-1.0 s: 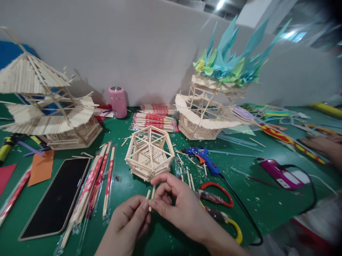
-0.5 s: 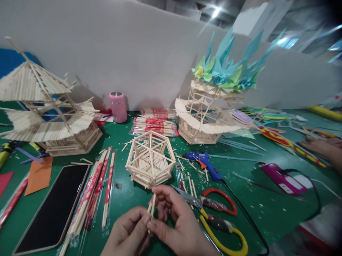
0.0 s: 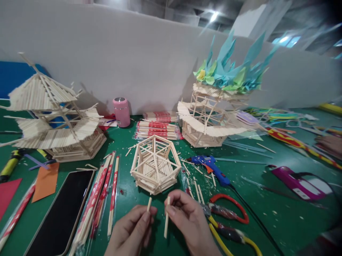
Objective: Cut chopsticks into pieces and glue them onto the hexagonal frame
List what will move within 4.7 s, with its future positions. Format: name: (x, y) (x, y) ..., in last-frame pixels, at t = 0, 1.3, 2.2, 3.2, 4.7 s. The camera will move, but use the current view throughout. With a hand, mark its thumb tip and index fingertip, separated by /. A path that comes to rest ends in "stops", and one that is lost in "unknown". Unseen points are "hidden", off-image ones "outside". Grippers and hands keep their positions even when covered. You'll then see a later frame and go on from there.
long wooden chopstick: (147, 215) (144, 237) (149, 239) (155, 220) (151, 209)
short chopstick piece: (167, 218) (152, 211) (159, 217) (161, 213) (164, 228)
scissors with red and yellow handles: (216, 219) (216, 219) (216, 219) (216, 219) (228, 218)
left hand: (151, 210)/(155, 208) (155, 213)/(158, 231) (156, 219)/(160, 227) (158, 224)/(161, 228) (151, 217)/(156, 216)
right hand: (164, 203)/(166, 208) (147, 208)/(153, 214) (159, 194)/(165, 206) (167, 191)/(169, 201) (232, 212)/(225, 204)

